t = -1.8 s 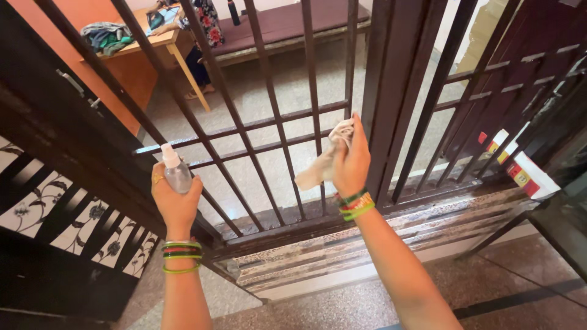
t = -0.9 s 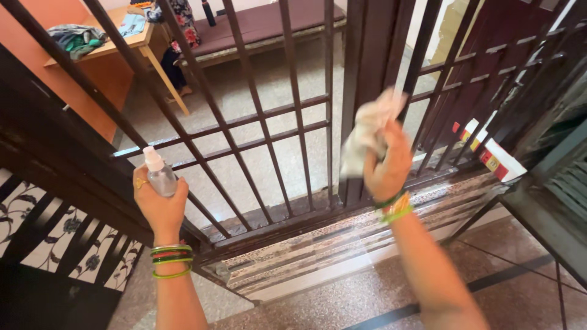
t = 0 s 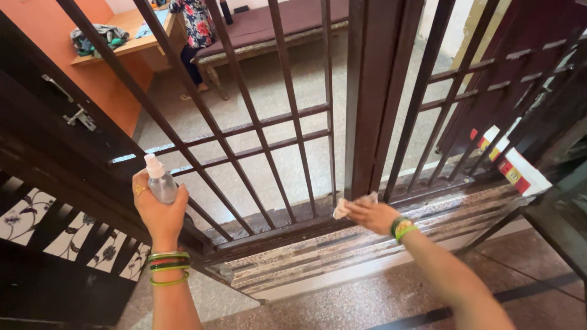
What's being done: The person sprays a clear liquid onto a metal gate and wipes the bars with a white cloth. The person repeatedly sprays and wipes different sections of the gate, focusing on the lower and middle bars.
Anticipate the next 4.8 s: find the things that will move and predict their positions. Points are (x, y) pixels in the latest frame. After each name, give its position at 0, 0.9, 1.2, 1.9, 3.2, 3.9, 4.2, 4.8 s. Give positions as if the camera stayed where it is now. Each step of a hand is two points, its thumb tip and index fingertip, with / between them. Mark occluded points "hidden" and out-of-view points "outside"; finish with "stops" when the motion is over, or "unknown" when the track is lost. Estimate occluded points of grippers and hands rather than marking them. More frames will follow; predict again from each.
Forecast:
clear spray bottle: (161, 182) (162, 185) (161, 189) (188, 232) (378, 233) (365, 200) (358, 195) (357, 196)
white cloth: (353, 205) (344, 167) (337, 206) (360, 209) (271, 270) (242, 278) (236, 283) (221, 284)
left hand: (183, 185)/(156, 174) (184, 189)/(159, 174) (181, 191)/(157, 175) (212, 221)/(180, 210) (287, 275)/(272, 268) (258, 282)/(244, 276) (253, 285)/(238, 280) (237, 286)/(222, 280)
right hand: (367, 218)/(345, 214) (348, 182)/(343, 176) (350, 224)/(337, 216) (368, 222)/(354, 211) (385, 206)/(389, 195) (378, 176)/(385, 157) (365, 172)/(387, 154) (363, 172)/(377, 159)

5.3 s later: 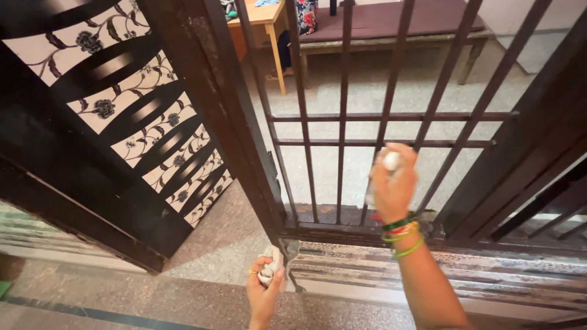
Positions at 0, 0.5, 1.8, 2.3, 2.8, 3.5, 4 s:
clear spray bottle: (382, 178) (341, 234) (525, 231) (524, 237) (451, 269) (487, 262) (425, 259)
white cloth: (270, 266) (258, 259) (315, 250) (321, 249) (322, 253) (308, 260) (301, 266)
left hand: (280, 272)/(270, 261) (268, 265)/(260, 256) (323, 257)/(316, 246) (327, 258)/(320, 246) (331, 261)/(323, 248) (315, 267)/(307, 255) (308, 273)/(300, 261)
right hand: (381, 159)/(389, 145) (335, 227)/(336, 218) (534, 212)/(551, 208) (524, 222)/(540, 216) (446, 262)/(454, 251) (482, 251)/(497, 244) (416, 244)/(422, 234)

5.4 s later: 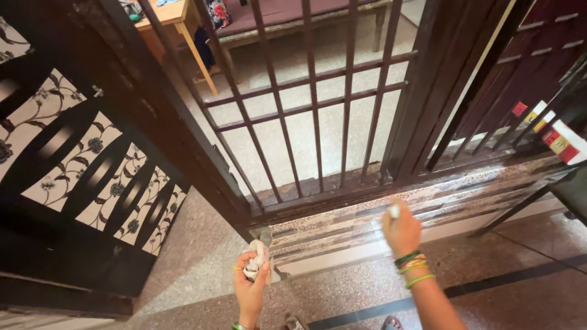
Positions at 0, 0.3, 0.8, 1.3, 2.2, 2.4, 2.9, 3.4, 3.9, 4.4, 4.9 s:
clear spray bottle: (393, 215) (425, 220) (376, 223) (396, 213) (391, 199) (359, 200) (310, 245) (296, 266) (294, 254) (238, 130) (264, 115)
white cloth: (257, 258) (245, 270) (248, 272) (278, 264) (303, 258) (289, 268) (288, 253) (301, 249) (352, 190) (337, 107) (338, 165)
left hand: (265, 266)/(255, 256) (257, 275)/(246, 266) (261, 276)/(249, 268) (286, 266)/(275, 257) (314, 261)/(304, 252) (302, 270)/(290, 263) (312, 276)/(284, 250) (310, 274)/(287, 248) (310, 263)/(305, 245) (264, 138)/(233, 101) (276, 122)/(255, 92)
right hand: (388, 211)/(394, 201) (422, 213)/(430, 202) (371, 224)/(377, 211) (391, 212)/(397, 202) (385, 194)/(389, 186) (353, 195)/(355, 186) (303, 232)/(306, 212) (307, 263)/(295, 240) (363, 196)/(373, 178) (334, 118)/(330, 107) (338, 171)/(333, 164)

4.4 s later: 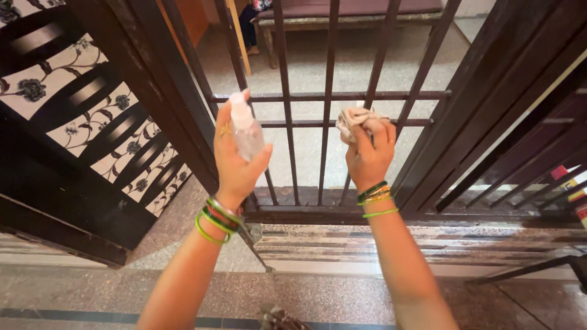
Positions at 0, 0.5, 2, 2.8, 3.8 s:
clear spray bottle: (246, 130) (278, 118) (260, 103) (255, 105) (257, 93)
white cloth: (359, 123) (350, 179) (372, 187) (424, 135) (448, 167)
left hand: (271, 143)/(247, 99) (289, 128)/(274, 92) (276, 114)/(265, 109) (273, 115)/(259, 101) (276, 108)/(261, 94)
right hand: (354, 132)/(351, 121) (350, 185)/(345, 176) (369, 191)/(376, 187) (421, 141)/(431, 132) (450, 178)/(453, 164)

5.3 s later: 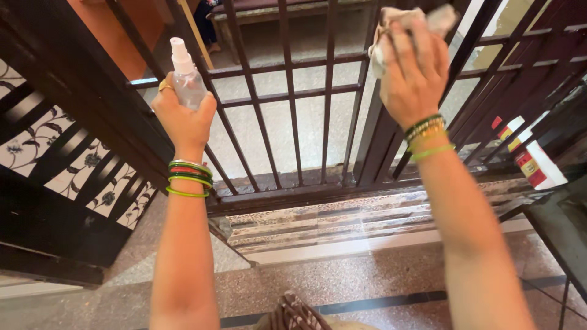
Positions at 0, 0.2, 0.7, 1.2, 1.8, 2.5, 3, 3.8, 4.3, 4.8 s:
white cloth: (404, 32) (385, 75) (355, 172) (386, 123) (368, 172) (365, 133) (348, 141) (321, 114) (315, 172) (310, 178)
left hand: (208, 93)/(192, 87) (206, 96)/(190, 80) (203, 95)/(185, 75) (205, 93)/(189, 85) (203, 95)/(189, 88) (207, 95)/(191, 87) (209, 94)/(193, 87) (205, 93)/(190, 86) (209, 94)/(193, 84) (208, 93)/(190, 76)
right hand: (391, 56)/(388, 37) (372, 104)/(371, 89) (349, 191)/(348, 180) (381, 143)/(373, 137) (376, 182)/(369, 171) (357, 138)/(374, 122) (346, 143)/(354, 131) (316, 111)/(327, 99) (321, 170)/(323, 161) (315, 179)/(324, 161)

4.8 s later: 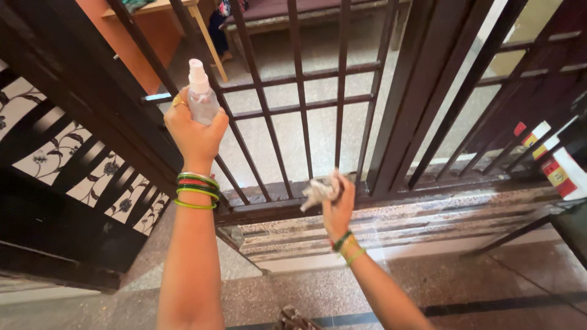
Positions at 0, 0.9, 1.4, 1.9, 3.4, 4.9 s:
clear spray bottle: (202, 97) (205, 100) (215, 109) (219, 109) (220, 95) (225, 97)
white cloth: (322, 191) (306, 194) (272, 147) (285, 189) (268, 207) hidden
left hand: (221, 109)/(204, 93) (221, 111)/(203, 88) (226, 120)/(210, 92) (228, 121)/(213, 90) (232, 117)/(217, 108) (235, 121)/(219, 87)
right hand: (328, 192)/(337, 174) (309, 189)/(314, 178) (278, 137)/(282, 129) (287, 180)/(292, 174) (273, 206)/(277, 191) (215, 205)/(223, 189)

